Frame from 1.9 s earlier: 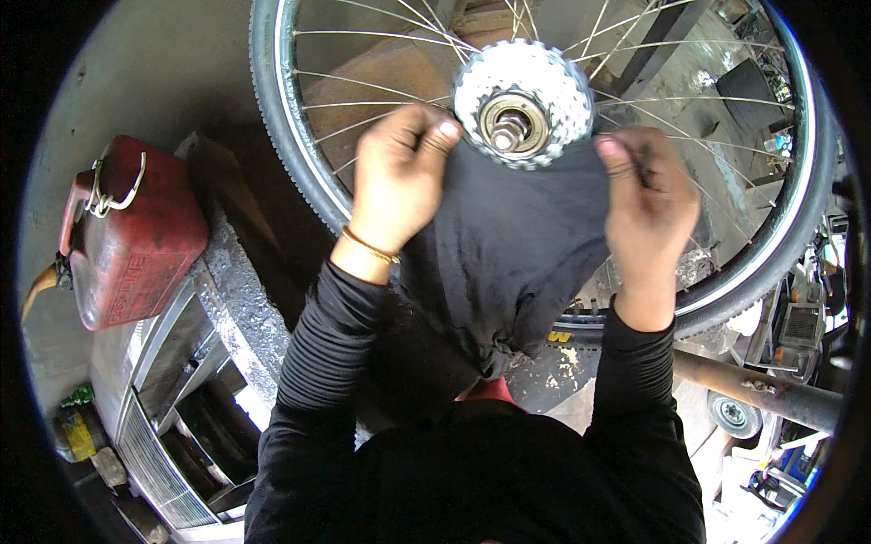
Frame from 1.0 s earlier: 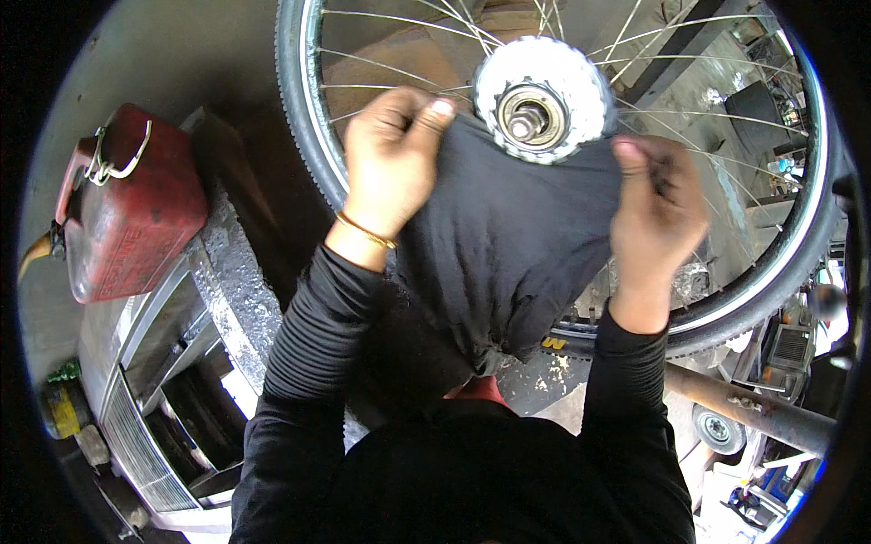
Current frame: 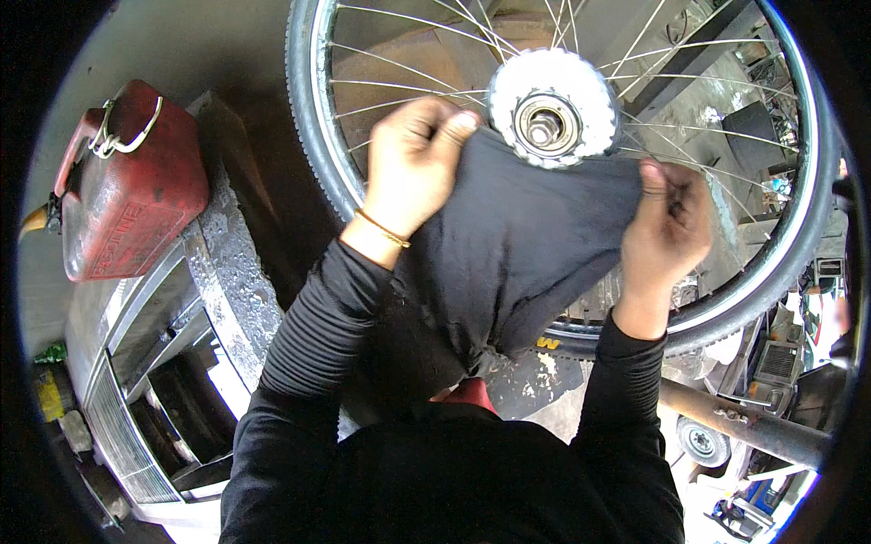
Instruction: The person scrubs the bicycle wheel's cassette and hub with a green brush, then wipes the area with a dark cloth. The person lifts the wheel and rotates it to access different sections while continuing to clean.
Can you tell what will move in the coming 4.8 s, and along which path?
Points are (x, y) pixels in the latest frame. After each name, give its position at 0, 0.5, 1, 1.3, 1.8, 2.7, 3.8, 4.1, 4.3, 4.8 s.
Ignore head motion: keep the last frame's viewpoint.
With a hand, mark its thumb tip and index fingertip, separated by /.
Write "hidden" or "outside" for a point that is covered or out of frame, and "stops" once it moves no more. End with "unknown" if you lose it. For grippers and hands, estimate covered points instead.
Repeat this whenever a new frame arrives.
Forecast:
dark cloth: (514, 245) (495, 243) (501, 243) (493, 244) (508, 254) (532, 248) (589, 239) (595, 241) (598, 237) (593, 228)
left hand: (464, 117)/(453, 128) (454, 108)/(442, 121) (467, 114)/(450, 121) (445, 122)/(436, 130) (455, 148)/(439, 155) (456, 129)/(446, 140) (526, 224)/(520, 233) (548, 234)/(539, 245) (551, 234)/(542, 246) (538, 221)/(529, 237)
right hand: (640, 159)/(643, 162) (613, 160)/(623, 169) (622, 158)/(631, 166) (612, 169)/(623, 176) (625, 186)/(636, 198) (636, 151)/(648, 162) (617, 105)/(637, 99) (617, 104)/(636, 97) (614, 100)/(636, 93) (600, 73)/(628, 62)

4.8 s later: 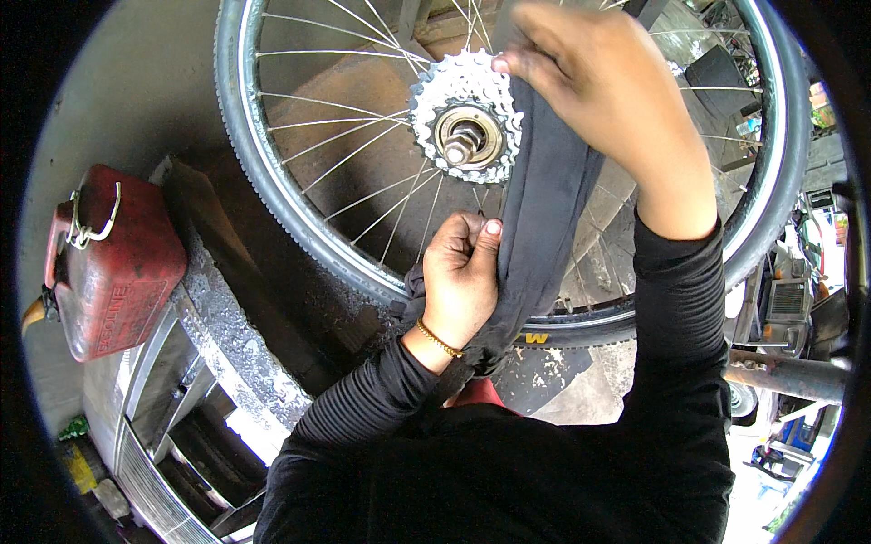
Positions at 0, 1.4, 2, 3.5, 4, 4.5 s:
dark cloth: (542, 224) (463, 388) (509, 453) outside (309, 505) (309, 505)
left hand: (494, 224)/(489, 241) (359, 364)/(357, 307) outside/(525, 519) outside (287, 533)/(259, 516) (270, 483)/(252, 463)
right hand: (512, 61)/(538, 41) (585, 359)/(573, 336) (495, 463)/(530, 431) (546, 456)/(547, 440) (501, 239)/(439, 193) (432, 173)/(418, 140)

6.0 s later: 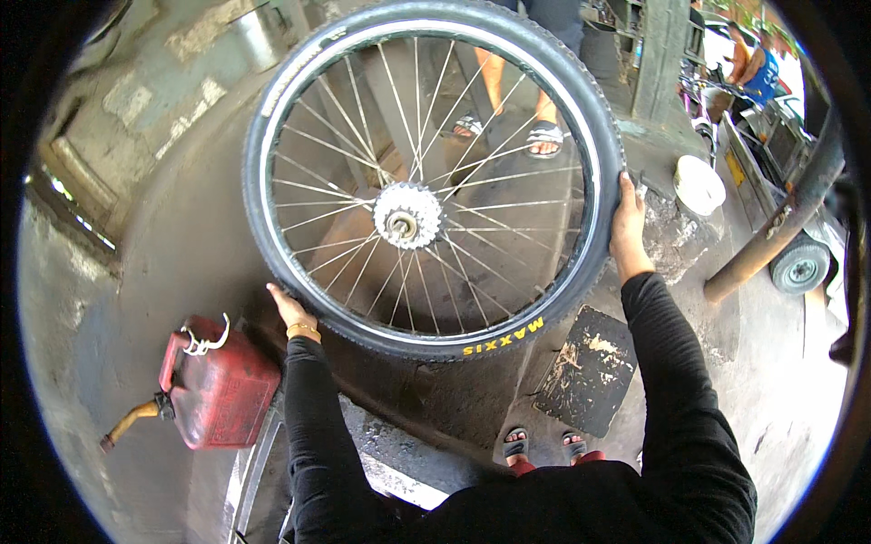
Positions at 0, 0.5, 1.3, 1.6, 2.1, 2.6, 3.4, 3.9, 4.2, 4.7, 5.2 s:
bicycle rear wheel with cassette: (412, 207) (681, 245) (802, 377) (779, 358) (791, 337) (801, 271) (785, 190) (754, 194) (749, 189) (734, 183) (729, 192)
left hand: (266, 284)/(285, 279) (326, 208)/(349, 195) (720, 276)/(715, 281) (707, 287)/(706, 298) (727, 295)/(728, 310) (737, 256)/(740, 269) (730, 241)/(718, 249) (745, 310)/(740, 316) (738, 247)/(732, 250) (720, 225)/(714, 232) (728, 223)/(718, 228)
right hand: (628, 173)/(611, 183) (810, 331)/(796, 301) unknown

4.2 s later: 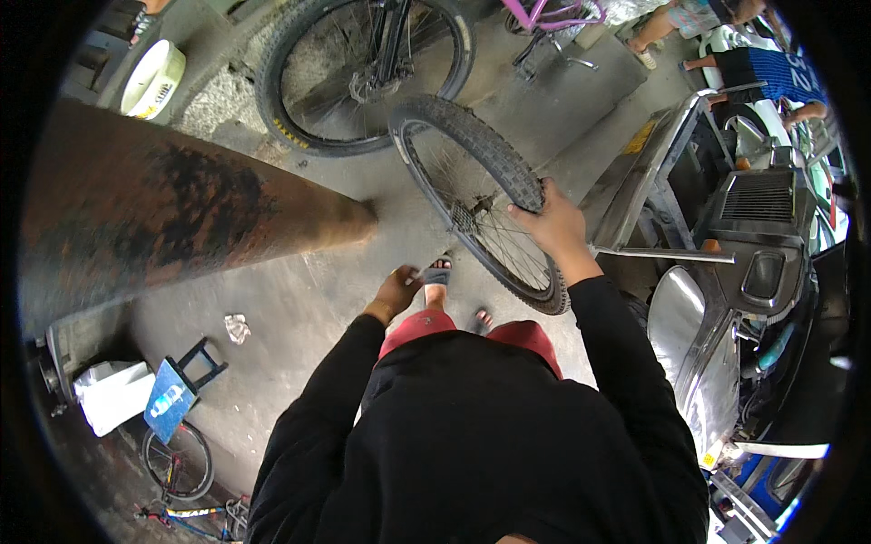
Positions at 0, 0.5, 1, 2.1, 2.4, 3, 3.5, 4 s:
bicycle rear wheel with cassette: (479, 211) (470, 172) (472, 180) (477, 199) stops
left hand: (422, 280)/(415, 270) (463, 219)/(453, 220) (477, 231)/(457, 219) (428, 230)/(449, 222) (432, 234)/(457, 222) (415, 309)/(442, 298) (443, 279)/(445, 277) (471, 243)/(456, 232)
right hand: (512, 207)/(542, 189) (531, 189)/(556, 157) (554, 206)/(576, 167) (573, 240)/(596, 195) (575, 242)/(606, 199) (570, 243)/(594, 199) (568, 246)/(589, 202) (564, 253)/(588, 208)

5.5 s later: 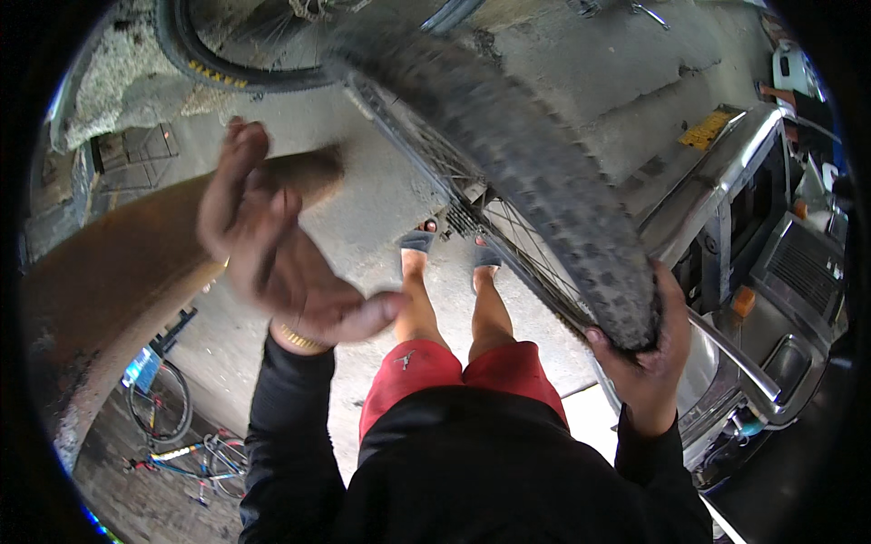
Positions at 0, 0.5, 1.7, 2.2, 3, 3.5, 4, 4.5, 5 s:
bicycle rear wheel with cassette: (490, 201) (547, 249) (653, 125) (647, 121) (584, 122) (526, 114) (514, 109) stops
left hand: (407, 290)/(262, 188) (409, 315)/(498, 198) (629, 164)/(601, 57) (623, 148)/(584, 31) (526, 219)/(399, 86) (427, 275)/(261, 163) (415, 274)/(233, 169) (402, 279)/(216, 187) (404, 296)/(235, 197)
right hand: (594, 328)/(646, 259) (591, 337)/(607, 258) (514, 139)/(540, 100) (451, 331)/(451, 326) (480, 216)/(479, 207) (489, 148)/(507, 126) (482, 151)/(503, 127) (480, 155)/(505, 131) (482, 160)/(507, 133)

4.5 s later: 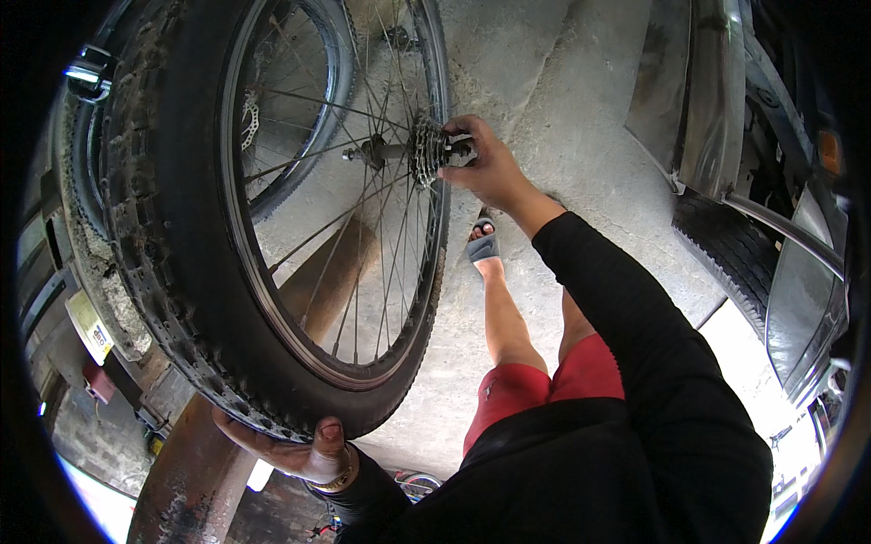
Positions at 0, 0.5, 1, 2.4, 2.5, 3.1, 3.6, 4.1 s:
left hand: (323, 420)/(205, 400) (335, 428)/(211, 408) (370, 441)/(235, 432) unknown
right hand: (440, 174)/(446, 132) (444, 179)/(448, 134) (457, 178)/(459, 129) (482, 161)/(467, 127) (482, 157)/(470, 126) (446, 150)/(452, 154) (455, 166)/(453, 145) (451, 165)/(453, 139)

